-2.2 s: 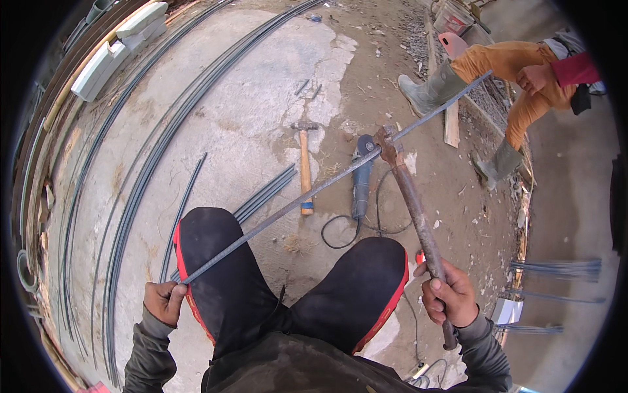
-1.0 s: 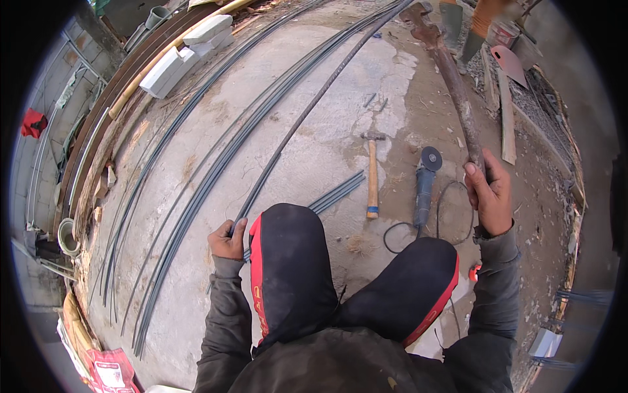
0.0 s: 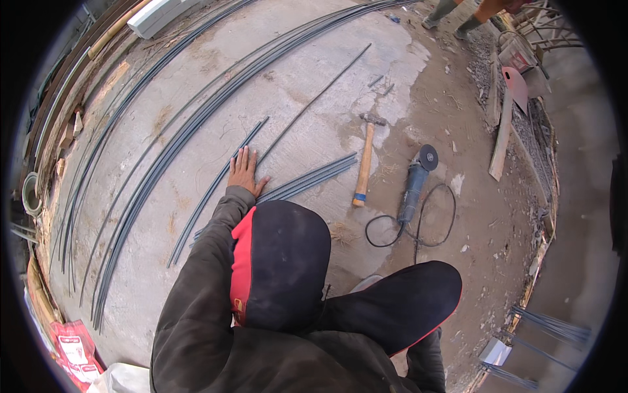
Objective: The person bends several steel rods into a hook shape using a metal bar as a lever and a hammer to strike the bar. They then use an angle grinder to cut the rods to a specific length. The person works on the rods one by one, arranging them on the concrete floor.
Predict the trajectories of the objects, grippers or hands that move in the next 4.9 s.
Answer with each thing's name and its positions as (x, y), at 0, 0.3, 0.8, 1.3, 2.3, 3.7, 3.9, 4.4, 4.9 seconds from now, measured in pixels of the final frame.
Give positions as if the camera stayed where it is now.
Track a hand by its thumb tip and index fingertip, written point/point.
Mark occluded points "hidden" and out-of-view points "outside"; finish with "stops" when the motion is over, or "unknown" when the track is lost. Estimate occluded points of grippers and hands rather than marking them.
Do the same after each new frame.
wooden-handled hammer: (366, 158) (366, 158) (384, 142) (352, 80) (343, 132) (341, 121) (351, 143) (357, 168) (354, 168)
left hand: (269, 178)/(254, 151) (277, 183)/(259, 154) (282, 187)/(262, 155) (280, 187)/(260, 156) (282, 188)/(263, 157) (276, 184)/(260, 153) (263, 176)/(253, 159) (260, 171)/(254, 168) (252, 171)/(249, 171)
right hand: (427, 276)/(430, 274) (405, 185)/(414, 181) (377, 169)/(387, 175) (337, 120)/(341, 126) (339, 159)/(340, 177) (337, 146)/(336, 162) (342, 161)/(338, 179) (345, 182)/(342, 199) (341, 187)/(343, 202)

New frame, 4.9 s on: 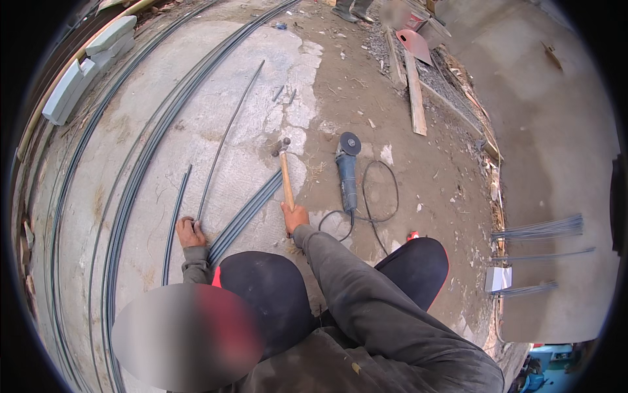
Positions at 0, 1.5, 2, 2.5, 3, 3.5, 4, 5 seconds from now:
single ribbed steel rod: (224, 139) (223, 144) (226, 150) (227, 144) (222, 144) (225, 138) (237, 116) (354, 94)
rusty rebar bending bar: hidden hidden hidden hidden hidden (377, 322) (398, 293) (476, 104)
wooden-handled hammer: (286, 180) (277, 86) (250, 124) (285, 149) (282, 160) stops
left hand: (196, 221)/(194, 222) (205, 222)/(194, 209) (208, 221)/(196, 208) (205, 220)/(193, 208) (194, 217)/(193, 220) (186, 213)/(187, 230) (192, 222)/(193, 241) (196, 278)/(191, 288)
right hand: (282, 202)/(289, 215) (262, 127)/(260, 139) (255, 149)/(263, 164) (287, 166)/(298, 162) (387, 104)/(388, 99) (391, 305)/(393, 306) (370, 315)/(374, 312) (469, 130)/(471, 133)

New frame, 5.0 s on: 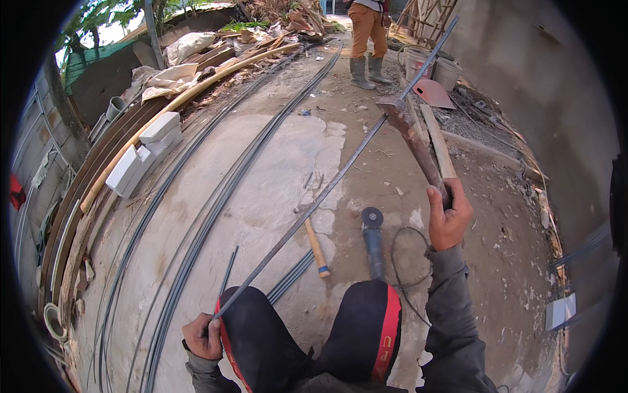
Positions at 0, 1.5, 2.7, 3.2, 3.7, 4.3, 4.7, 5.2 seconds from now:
single ribbed steel rod: (332, 185) (404, 217) (286, 205) (299, 213) (288, 175) (279, 185) (238, 206) (222, 281)
rusty rebar bending bar: (424, 159) (374, 175) (350, 207) (340, 209) (319, 176) (283, 201) (277, 177) (416, 249)
left hand: (217, 319)/(216, 327) (281, 376)/(284, 378) (274, 328)/(276, 344) (276, 340)/(275, 349) (254, 337)/(259, 348) (248, 341)/(250, 350) (225, 328)/(228, 340) (209, 347)/(206, 350)
right hand: (431, 186)/(441, 186) (380, 182)/(355, 177) (364, 221)/(377, 227) (354, 221)/(367, 226) (322, 191)/(333, 197) (283, 209)/(287, 212) (289, 191)/(300, 200) (421, 251)/(419, 268)

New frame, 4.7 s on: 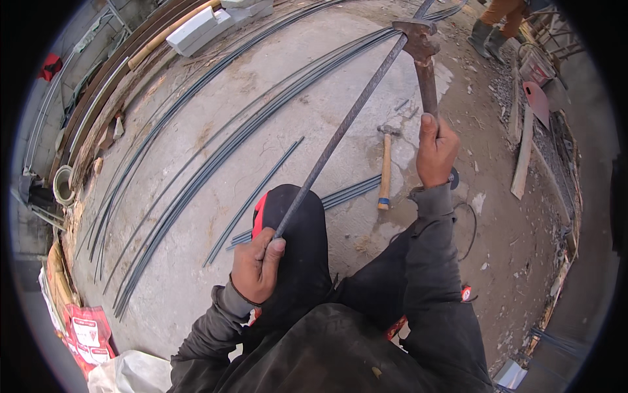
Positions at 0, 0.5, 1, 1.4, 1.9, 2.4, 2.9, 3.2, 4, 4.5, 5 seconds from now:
single ribbed steel rod: (363, 98) (270, 168) (257, 181) (264, 184) (266, 190) (272, 188) (277, 179) (276, 178) stops
rusty rebar bending bar: (428, 93) (488, 240) hidden hidden hidden hidden hidden hidden hidden hidden hidden
small bunch of short steel rods: (250, 201) (250, 201) (250, 201) (250, 205) (248, 214) (254, 214) (260, 201) (262, 198) (256, 201) stops
left hand: (281, 241)/(275, 253) (227, 234)/(223, 236) (237, 215)/(229, 210) (248, 210)/(242, 207) (259, 211)/(252, 207) (262, 211)/(254, 207) (271, 198)/(264, 193) (267, 197)/(264, 193) (251, 210)/(247, 206) (249, 222)/(240, 217) (246, 229)/(237, 222)
right hand: (430, 115)/(426, 129) (486, 244)/(472, 256) (442, 303)/(438, 315) (450, 278)/(450, 288) (435, 222)/(439, 227) (367, 167)/(374, 168) (340, 149)/(345, 150) (311, 130)/(315, 126) (311, 145)/(305, 138) (299, 156)/(291, 151) (292, 157)/(287, 152)

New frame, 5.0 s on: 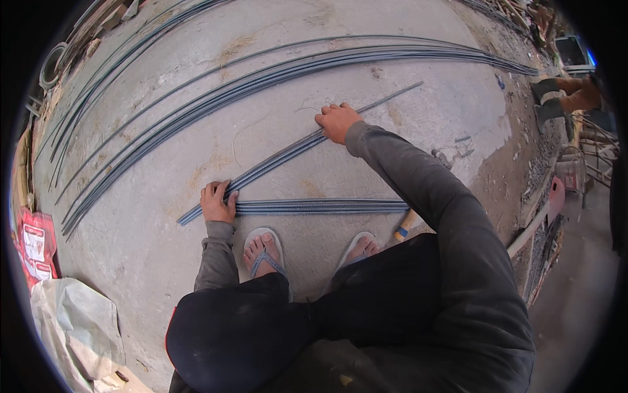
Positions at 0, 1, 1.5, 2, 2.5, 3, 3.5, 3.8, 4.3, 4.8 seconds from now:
single ribbed steel rod: (299, 143) (301, 142) (295, 147) (299, 147) (290, 148) (310, 134) (316, 129) (313, 136) stops
blue angle grinder: (441, 252) (441, 252) (441, 252) (441, 252) (441, 252) (441, 252) (440, 247) (452, 238) (505, 178) (534, 68)
small bunch of short steel rods: (261, 171) (260, 168) (254, 173) (260, 173) (262, 174) (268, 167) (269, 158) stops
left hand: (235, 193)/(229, 181) (237, 188)/(232, 177) (186, 211)/(174, 208) (182, 215)/(178, 212) (184, 215)/(176, 213) (270, 171)/(265, 148) (275, 165)/(270, 149) (248, 161)/(238, 137) (498, 148)/(460, 117) (510, 124)/(481, 119)
right hand: (328, 131)/(325, 122) (341, 138)/(330, 130) (341, 133)/(334, 125) (336, 127)/(335, 124) (357, 80)/(360, 73) (466, 232)/(464, 228) (429, 250)/(438, 260) (430, 246)/(442, 254) (501, 173)/(506, 169) (525, 56)/(524, 59)

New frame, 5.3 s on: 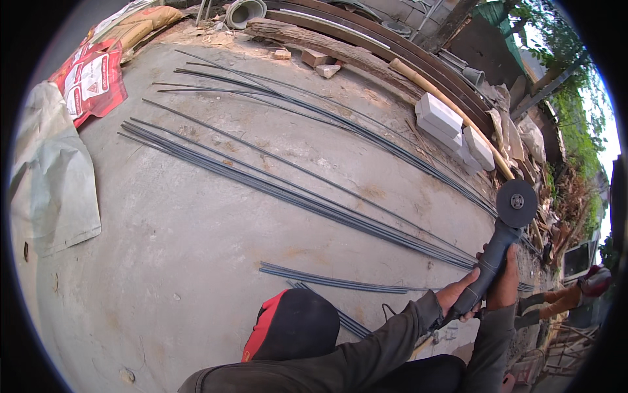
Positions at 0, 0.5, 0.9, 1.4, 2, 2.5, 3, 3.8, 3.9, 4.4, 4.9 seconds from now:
blue angle grinder: (496, 253) (499, 241) (465, 245) (483, 281) (492, 308) (458, 303) (428, 310) stops
small bunch of short steel rods: (336, 283) (336, 283) (336, 283) (336, 283) (336, 283) (331, 283) (318, 281) (320, 284) (320, 284) hidden hidden
left hand: (475, 267)/(482, 299) (482, 263)/(474, 270) (467, 252)/(463, 269) (485, 282)/(482, 288) (488, 318)/(475, 329) (409, 304)/(402, 294) (371, 295)/(370, 273) (374, 298)/(371, 274) (375, 299)/(371, 274) unknown
right hand: (519, 246)/(498, 242) (511, 241)/(494, 241) (494, 235)/(481, 236) (509, 273)/(499, 280) (513, 294)/(493, 296) (449, 304)/(450, 301) (421, 314)/(422, 313) stops

